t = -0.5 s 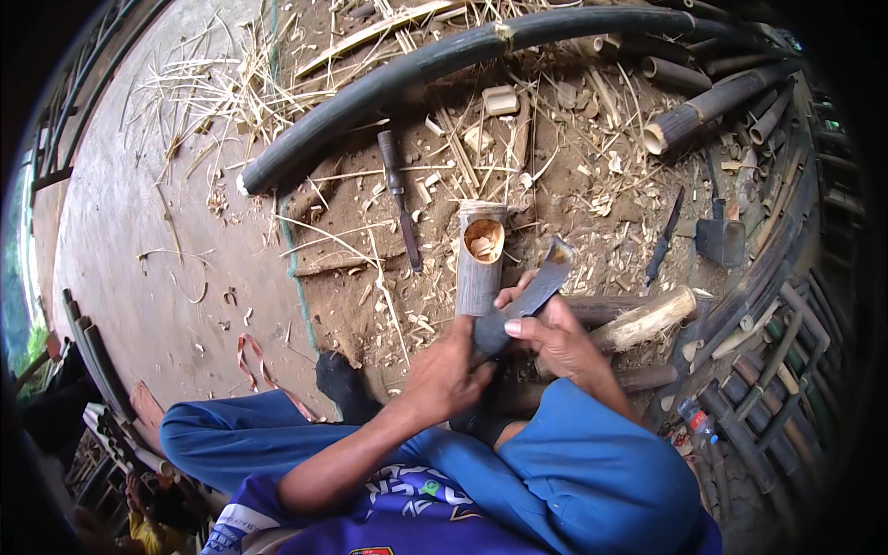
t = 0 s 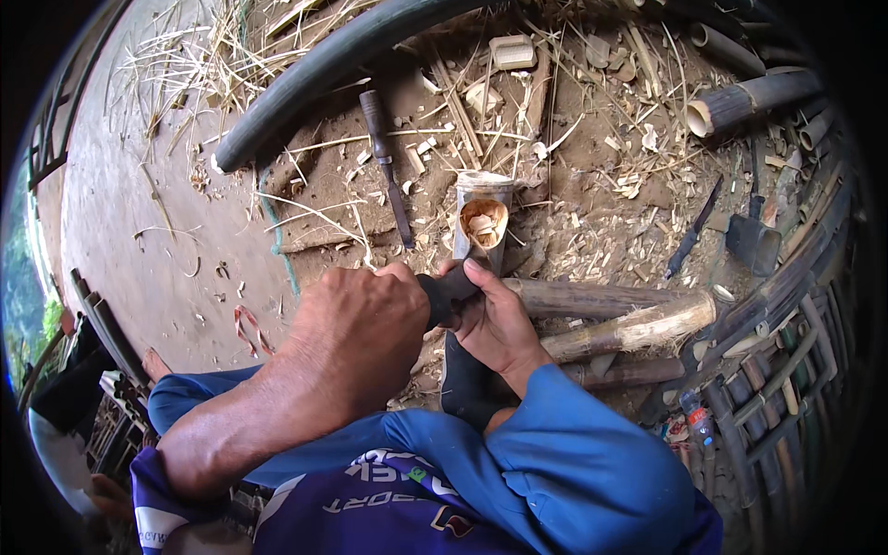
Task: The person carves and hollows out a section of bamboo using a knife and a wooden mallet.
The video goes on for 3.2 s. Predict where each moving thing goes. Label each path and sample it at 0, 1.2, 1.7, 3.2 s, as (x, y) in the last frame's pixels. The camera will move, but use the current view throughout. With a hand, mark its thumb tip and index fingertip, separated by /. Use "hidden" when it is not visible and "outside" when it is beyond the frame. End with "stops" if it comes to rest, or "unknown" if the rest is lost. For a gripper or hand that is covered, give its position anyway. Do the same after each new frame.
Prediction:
broad-bladed carving knife with dark wrapped handle: (450, 289) (480, 299) (500, 323) (426, 262)
left hand: (387, 321)/(380, 311) (456, 366)/(426, 337) (483, 382)/(454, 347) (389, 307)/(372, 287)
right hand: (478, 263)/(449, 267) (495, 253)/(478, 274) (511, 275)/(498, 298) (459, 222)/(442, 228)

